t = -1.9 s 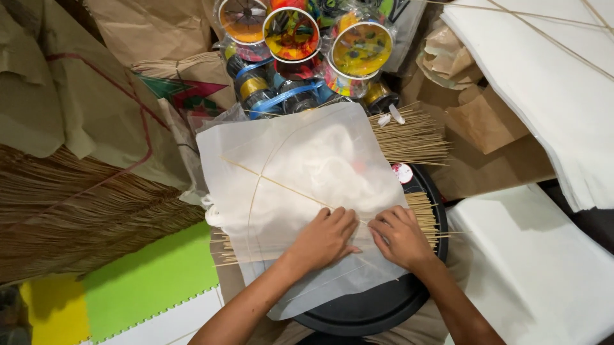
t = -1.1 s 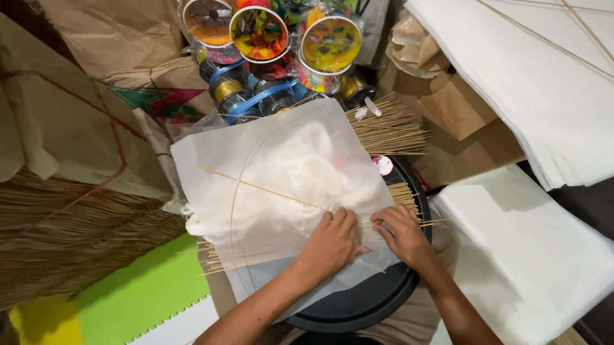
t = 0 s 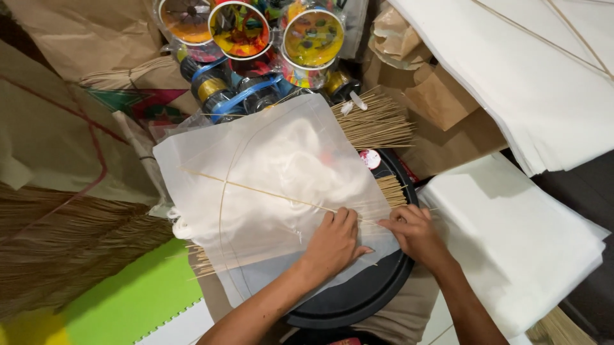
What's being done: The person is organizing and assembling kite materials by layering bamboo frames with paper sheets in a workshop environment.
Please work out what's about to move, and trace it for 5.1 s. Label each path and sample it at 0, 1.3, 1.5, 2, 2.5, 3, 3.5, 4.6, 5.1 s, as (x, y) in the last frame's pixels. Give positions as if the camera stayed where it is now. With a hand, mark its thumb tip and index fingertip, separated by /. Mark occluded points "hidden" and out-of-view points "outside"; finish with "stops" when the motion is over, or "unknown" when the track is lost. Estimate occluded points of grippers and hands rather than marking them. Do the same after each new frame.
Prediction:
left hand: (371, 250)/(353, 222) (368, 251)/(353, 220) (366, 252)/(353, 220) (342, 238)/(329, 213) (341, 238)/(330, 211) (322, 228)/(312, 207) (312, 228)/(308, 207) (278, 221)/(268, 197) (270, 219)/(262, 194)
right hand: (389, 224)/(381, 225) (389, 228)/(372, 231) (381, 227)/(363, 225) (374, 226)/(358, 224) (353, 221)/(341, 218) (347, 218)/(337, 216) (332, 212)/(322, 212) (296, 202)/(287, 202) (281, 198)/(273, 197)

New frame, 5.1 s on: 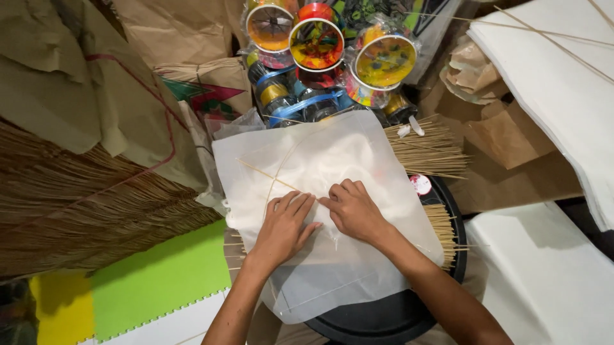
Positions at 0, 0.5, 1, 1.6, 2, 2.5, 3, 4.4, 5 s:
left hand: (321, 223)/(315, 198) (293, 204)/(282, 185) (257, 185)/(241, 167) (232, 164)/(220, 142) (228, 164)/(189, 139) (224, 164)/(186, 142) (226, 165)/(191, 144) (221, 161)/(183, 158) (221, 166)/(211, 163)
right hand: (332, 206)/(323, 203) (317, 199)/(308, 197) (271, 173)/(258, 168) (254, 172)/(244, 169) (254, 172)/(241, 168) (254, 172)/(235, 165) (256, 171)/(235, 163) (258, 173)/(247, 157) (257, 173)/(248, 156)

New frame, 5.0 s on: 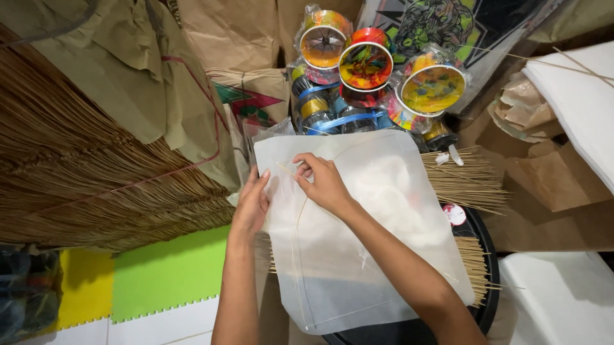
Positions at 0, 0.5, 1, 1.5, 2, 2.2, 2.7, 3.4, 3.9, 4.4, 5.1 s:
translucent white paper kite with bamboo frame: (357, 229) (350, 220) (302, 201) (407, 181) (375, 225) (370, 229) (364, 222) (360, 232) stops
left hand: (266, 170)/(253, 165) (260, 170)/(261, 147) (191, 185)/(253, 84) (550, 267)/(518, 68) (503, 264)/(476, 188) (487, 262)/(461, 197) (458, 254)/(441, 203) (453, 253)/(436, 205) (446, 252)/(433, 203) stops
right hand: (299, 180)/(293, 164) (302, 171)/(298, 154) (303, 171)/(323, 98) (562, 177)/(518, 88) (489, 194)/(478, 180) (466, 193)/(467, 187) (463, 204)/(459, 195) (451, 196)/(439, 195) (459, 192)/(449, 191) (460, 183)/(460, 190) (446, 190)/(444, 189)

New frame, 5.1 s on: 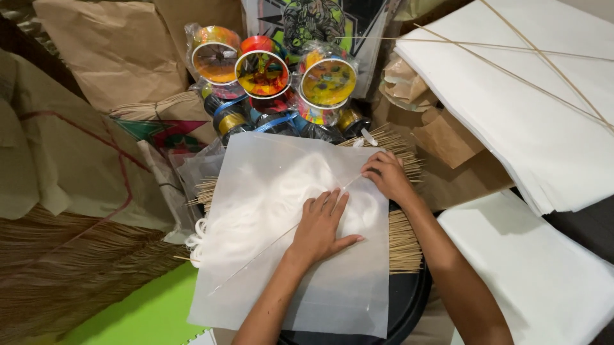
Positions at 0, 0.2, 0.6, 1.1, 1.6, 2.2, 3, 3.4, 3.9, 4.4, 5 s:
left hand: (365, 238)/(347, 194) (364, 238)/(346, 194) (363, 237)/(345, 193) (362, 237)/(345, 193) (361, 237)/(342, 193) (360, 239)/(342, 195) (359, 239)/(342, 195) (360, 239)/(342, 194) (359, 239)/(342, 195) (357, 237)/(340, 194) (352, 233)/(332, 198)
right hand: (363, 173)/(362, 173) (368, 167)/(366, 167) (375, 162)/(375, 169) (364, 173)/(363, 171) (380, 165)/(369, 159) (377, 181)/(365, 172) (368, 200)/(354, 191) (373, 192)/(359, 178) (373, 193)/(361, 176) (384, 180)/(372, 163) (355, 195)/(345, 191)

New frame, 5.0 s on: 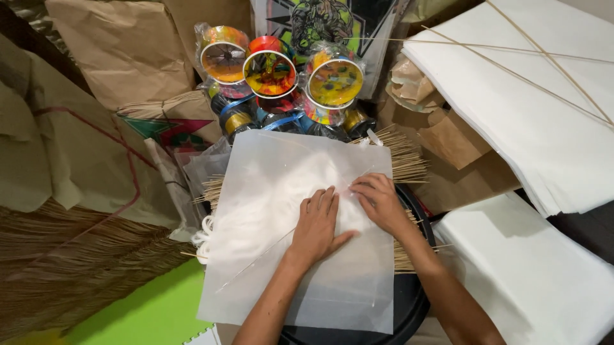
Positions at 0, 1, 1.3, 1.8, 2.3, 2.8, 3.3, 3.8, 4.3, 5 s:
left hand: (357, 232)/(337, 197) (322, 208)/(321, 209) (324, 207)/(322, 208) (327, 207)/(326, 204) (325, 209)/(326, 207) (331, 198)/(334, 195) stops
right hand: (360, 195)/(350, 191) (332, 204)/(331, 202) (331, 203)/(331, 202) (342, 193)/(341, 193) (349, 188)/(347, 188) (340, 195)/(335, 189) (345, 192)/(341, 182) (358, 182)/(354, 175) (366, 174)/(363, 166) (342, 196)/(341, 195)

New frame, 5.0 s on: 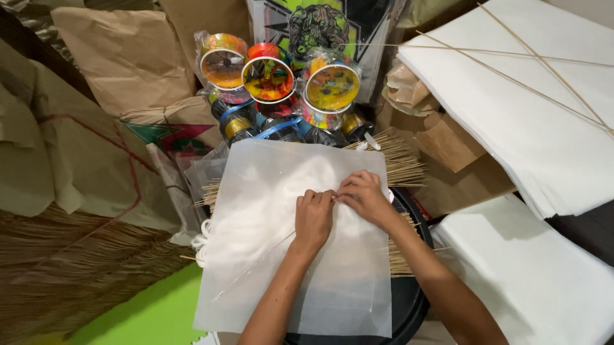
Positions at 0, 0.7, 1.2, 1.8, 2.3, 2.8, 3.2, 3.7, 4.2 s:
translucent white paper kite with bamboo frame: (299, 239) (308, 231) (320, 223) (319, 224) (318, 224) (318, 224) (317, 225) (317, 222) (320, 218)
left hand: (331, 202)/(333, 197) (324, 207)/(327, 200) (317, 212)/(321, 206) (306, 219)/(308, 216) (306, 219)/(308, 215) (305, 219)/(308, 216) (297, 225)/(299, 222) (292, 228)/(294, 224) (287, 232)/(289, 227)
right hand: (339, 199)/(339, 198) (344, 193)/(345, 193) (353, 185)/(354, 186) (353, 185)/(352, 186) (314, 219)/(314, 219) (313, 216)/(313, 216) (312, 216)/(314, 216) stops

